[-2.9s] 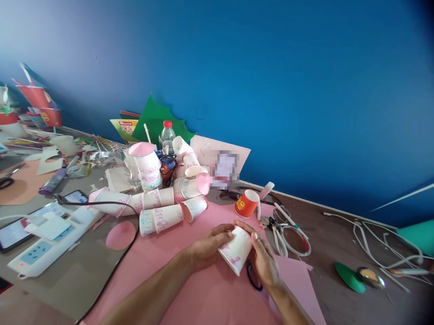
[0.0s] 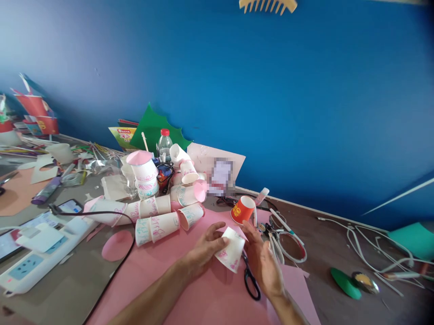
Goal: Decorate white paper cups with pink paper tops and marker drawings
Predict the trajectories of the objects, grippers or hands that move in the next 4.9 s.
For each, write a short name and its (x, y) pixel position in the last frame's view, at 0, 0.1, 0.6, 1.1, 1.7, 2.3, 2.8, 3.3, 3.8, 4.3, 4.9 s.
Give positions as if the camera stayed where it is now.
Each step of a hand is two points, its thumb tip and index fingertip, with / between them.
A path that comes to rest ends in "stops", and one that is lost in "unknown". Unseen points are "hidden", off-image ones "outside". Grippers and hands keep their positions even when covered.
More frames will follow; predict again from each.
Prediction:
pink-patterned paper cup with pink cone top: (231, 248) (230, 244) (234, 239) (236, 241) (233, 241) (229, 235) (233, 242) (230, 243) (224, 246) stops
left hand: (229, 238)/(226, 224) (229, 239)/(223, 219) (228, 241)/(222, 216) (228, 239)/(230, 223) (230, 245)/(233, 224) (227, 242)/(224, 214) (238, 261)/(230, 219) (213, 217)/(213, 204) (218, 225)/(216, 229) (203, 238)/(205, 244) (218, 251)/(211, 225)
right hand: (267, 240)/(245, 222) (262, 240)/(248, 223) (236, 250)/(236, 228) (246, 249)/(241, 228) (244, 250)/(236, 225) (250, 244)/(242, 222) (232, 258)/(237, 227) (229, 258)/(240, 227) (220, 260)/(233, 232) (217, 259)/(230, 232) (219, 257)/(231, 229)

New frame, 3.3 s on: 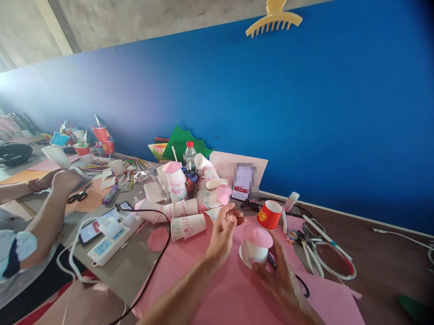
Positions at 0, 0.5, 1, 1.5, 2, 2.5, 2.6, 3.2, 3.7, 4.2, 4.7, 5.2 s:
pink-patterned paper cup with pink cone top: (256, 246) (250, 250) (247, 249) (247, 247) (249, 246) (251, 243) (251, 244) (251, 243) (250, 246) stops
left hand: (236, 217)/(236, 206) (241, 224)/(240, 230) (228, 236)/(230, 242) (243, 250)/(236, 227) (259, 270)/(260, 249) (252, 268)/(261, 248) (249, 267)/(261, 249) (249, 267)/(260, 249) (252, 269)/(261, 247) (253, 269)/(260, 247) (260, 274)/(243, 230) (258, 269)/(233, 219)
right hand: (255, 261)/(266, 232) (246, 263)/(259, 237) (244, 261)/(256, 236) (245, 260)/(257, 233) (246, 261)/(249, 236) (253, 263)/(249, 238) (255, 266)/(250, 239) (257, 268)/(248, 243) (257, 269)/(248, 243) (256, 267)/(247, 246) (253, 264)/(249, 244) (252, 261)/(251, 244)

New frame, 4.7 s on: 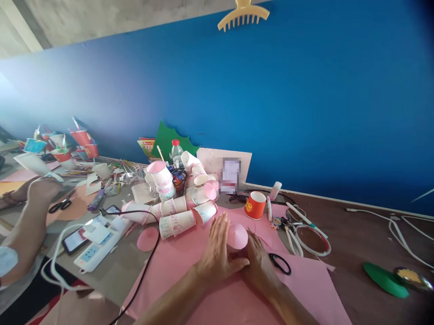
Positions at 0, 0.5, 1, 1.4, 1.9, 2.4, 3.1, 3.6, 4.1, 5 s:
pink-patterned paper cup with pink cone top: (237, 239) (236, 238) (237, 238) (236, 238) (236, 238) (253, 228) (256, 227) (250, 226) (230, 214) (192, 189)
stack of decorated paper cups: (176, 224) (176, 224) (176, 224) (171, 227) (175, 226) (183, 224) (179, 205) (187, 217) (189, 217) (190, 219)
teal-patterned paper cup with pink cone top: (205, 213) (205, 213) (205, 213) (205, 213) (205, 213) (213, 213) (215, 204) stops
left hand: (246, 261)/(229, 222) (242, 257)/(221, 213) (212, 227)/(207, 206) (198, 226)/(199, 207) (196, 224)/(195, 207) (205, 227)/(202, 207) (176, 204)/(176, 198) (185, 219)/(187, 206) (188, 219)/(189, 208) (198, 227)/(191, 206)
right hand: (240, 253)/(236, 235) (239, 250)/(238, 234) (235, 248)/(240, 234) (235, 248)/(239, 235) (233, 248)/(239, 235) (245, 238)/(253, 225) (248, 237)/(256, 222) (245, 236)/(249, 217) unknown

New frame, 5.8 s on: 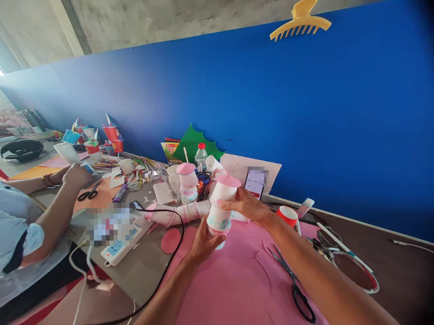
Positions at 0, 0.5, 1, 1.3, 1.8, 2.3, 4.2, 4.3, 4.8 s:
pink-patterned paper cup with pink cone top: (224, 191) (222, 202) (220, 205) (212, 200) (207, 201) (211, 198) stops
stack of decorated paper cups: (218, 223) (216, 228) (216, 228) (210, 224) stops
left hand: (226, 234)/(217, 214) (225, 234)/(217, 214) (224, 234)/(215, 214) (218, 226)/(207, 212) (214, 226)/(195, 204) (252, 237)/(251, 225) unknown
right hand: (217, 202)/(215, 188) (218, 218)/(219, 197) (226, 222)/(228, 199) (246, 262)/(242, 236) (257, 277)/(248, 258) (262, 280)/(251, 272) unknown

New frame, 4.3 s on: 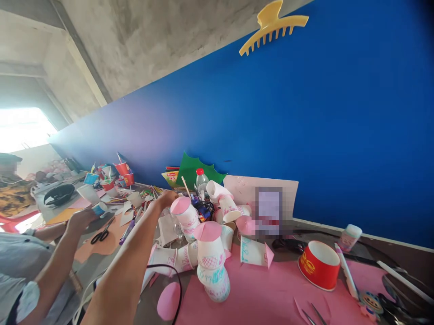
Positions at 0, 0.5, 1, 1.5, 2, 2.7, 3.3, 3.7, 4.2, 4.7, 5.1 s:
plain white paper cup: hidden (179, 191) (202, 162) outside outside (280, 302) (290, 324) outside outside (291, 322) (288, 316)
white marker with pink tip: (346, 270) (346, 270) (346, 270) (346, 270) (346, 270) (346, 270) (347, 267) (374, 272) outside outside outside

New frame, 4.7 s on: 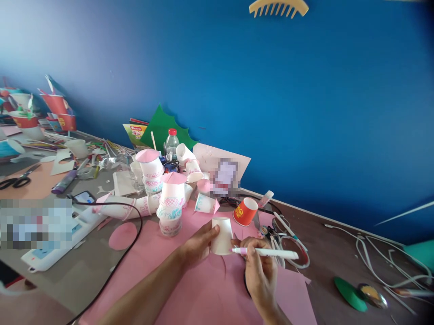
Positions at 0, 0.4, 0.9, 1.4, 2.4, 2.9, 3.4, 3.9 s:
white marker with pink tip: (265, 253) (263, 261) (260, 269) (251, 269) (265, 259) (262, 258) (261, 256) (265, 256)
left hand: (221, 226)/(233, 226) (219, 223)/(230, 225) (220, 224)/(230, 220) (222, 231)/(234, 223) (225, 233)/(234, 225) stops
right hand: (249, 244)/(245, 251) (247, 250)/(242, 252) (249, 254)/(242, 241) (242, 255)/(239, 240) (252, 246)/(247, 238) (248, 245)/(243, 239) (247, 243)/(242, 238) (251, 243)/(243, 242)

